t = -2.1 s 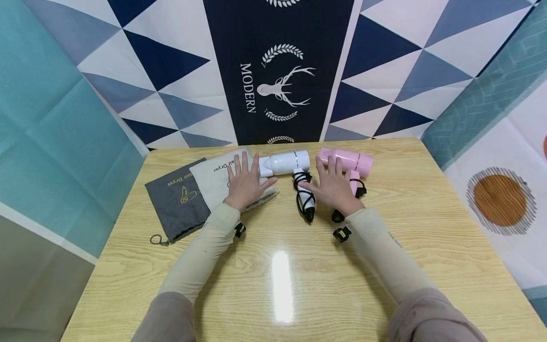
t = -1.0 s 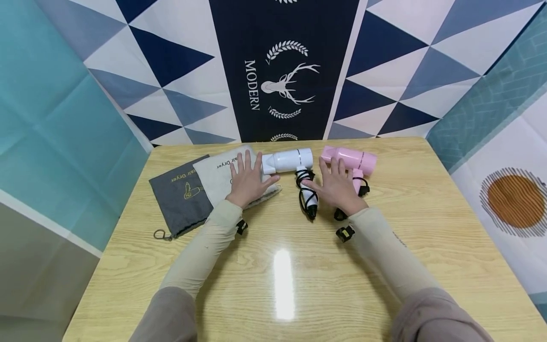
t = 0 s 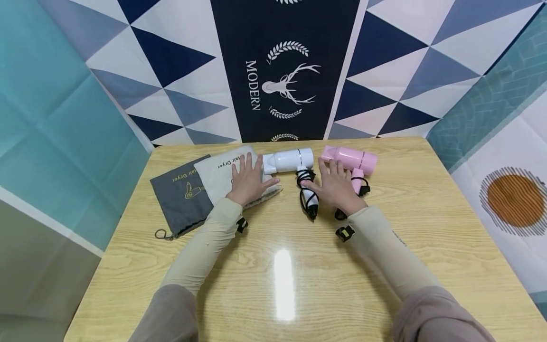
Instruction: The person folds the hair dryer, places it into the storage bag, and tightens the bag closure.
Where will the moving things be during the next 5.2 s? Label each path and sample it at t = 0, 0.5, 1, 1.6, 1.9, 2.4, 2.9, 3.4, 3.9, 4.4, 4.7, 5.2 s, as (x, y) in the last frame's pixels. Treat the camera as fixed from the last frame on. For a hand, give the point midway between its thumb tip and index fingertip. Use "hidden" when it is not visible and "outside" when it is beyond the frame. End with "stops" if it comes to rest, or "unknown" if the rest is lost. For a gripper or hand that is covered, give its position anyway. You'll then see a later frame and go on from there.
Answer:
right hand: (320, 168) (319, 169) (317, 172) (316, 178) (316, 184) (315, 189) stops

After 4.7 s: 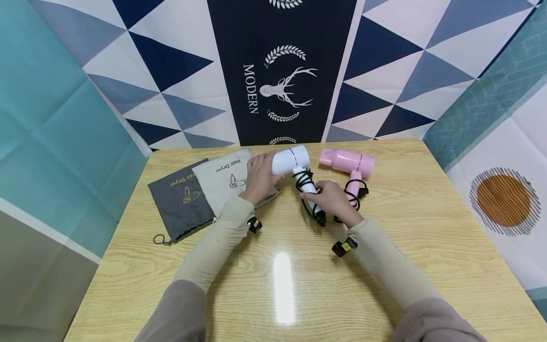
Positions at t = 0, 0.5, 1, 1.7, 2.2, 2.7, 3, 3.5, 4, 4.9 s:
white hair dryer with black cord: (294, 162) (292, 166) (290, 167) (288, 169) (288, 170) (284, 174) (280, 179) stops
left hand: (289, 163) (286, 168) (285, 172) (283, 173) (285, 170) (287, 165) (289, 165) (291, 169) (288, 165) (285, 164)
right hand: (316, 195) (315, 196) (312, 197) (311, 197) (313, 198) (312, 202) (313, 207) (313, 209) (314, 204) (311, 201)

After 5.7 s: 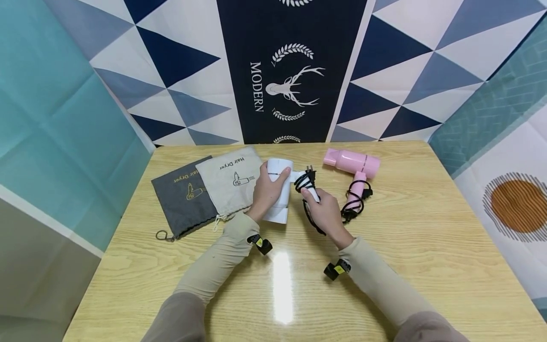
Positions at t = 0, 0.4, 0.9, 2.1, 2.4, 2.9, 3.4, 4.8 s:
white hair dryer with black cord: (284, 184) (284, 184) (291, 180) (295, 183) (294, 184) (293, 183) (294, 182) (302, 182)
right hand: (314, 196) (313, 194) (316, 186) (319, 185) (318, 185) (316, 183) (319, 182) (326, 181)

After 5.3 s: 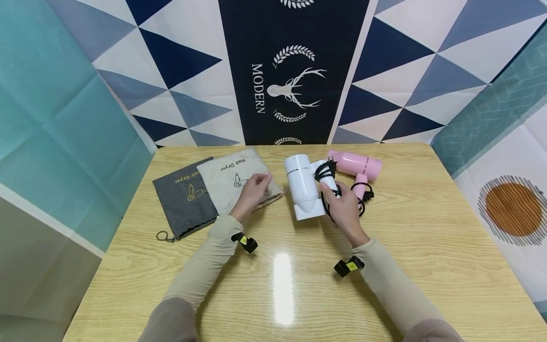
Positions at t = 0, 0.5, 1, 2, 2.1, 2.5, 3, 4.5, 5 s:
white hair dryer with black cord: (308, 183) (311, 184) (312, 185) (311, 188) (311, 188) (311, 188) (308, 191) (291, 207) (292, 207)
light gray drawstring storage bag: (238, 180) (238, 180) (238, 180) (239, 181) (239, 181) (239, 179) (241, 180) (247, 179) (250, 179)
left hand: (278, 175) (267, 186) (265, 198) (263, 202) (263, 202) (263, 196) (267, 188) (279, 167) (286, 175)
right hand: (334, 182) (338, 182) (339, 183) (338, 185) (339, 186) (338, 186) (335, 189) (316, 202) (314, 203)

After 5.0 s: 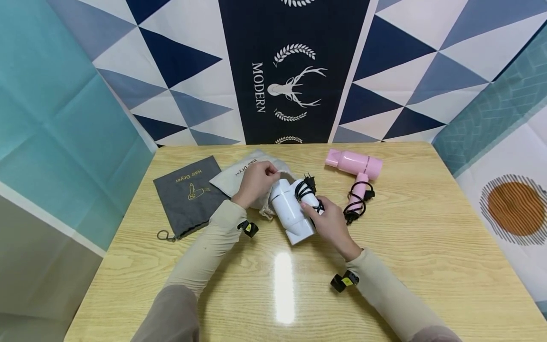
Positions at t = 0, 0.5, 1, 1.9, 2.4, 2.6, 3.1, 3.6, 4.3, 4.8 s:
light gray drawstring storage bag: (250, 179) (251, 178) (253, 179) (261, 181) (267, 182) stops
left hand: (286, 174) (291, 173) (294, 171) (303, 173) (303, 178) (299, 182) (300, 190) (296, 188) (303, 186) (304, 183)
right hand: (315, 202) (313, 204) (309, 204) (306, 204) (309, 200) (313, 199) (316, 196) (325, 204) (329, 196) (323, 191)

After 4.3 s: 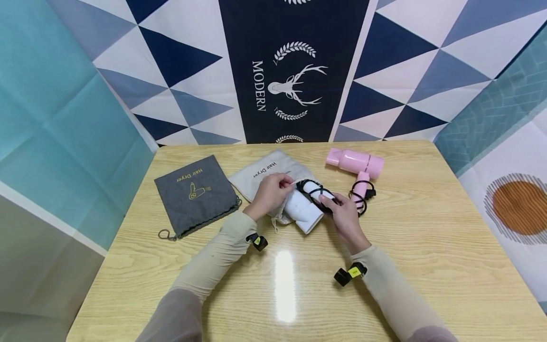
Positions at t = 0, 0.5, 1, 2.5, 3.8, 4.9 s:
white hair dryer with black cord: (303, 201) (299, 197) (294, 199) (291, 203) stops
left hand: (303, 185) (304, 182) (307, 183) (301, 191) (288, 200) (266, 210)
right hand: (330, 195) (324, 190) (315, 188) (317, 189) (318, 184) (328, 197)

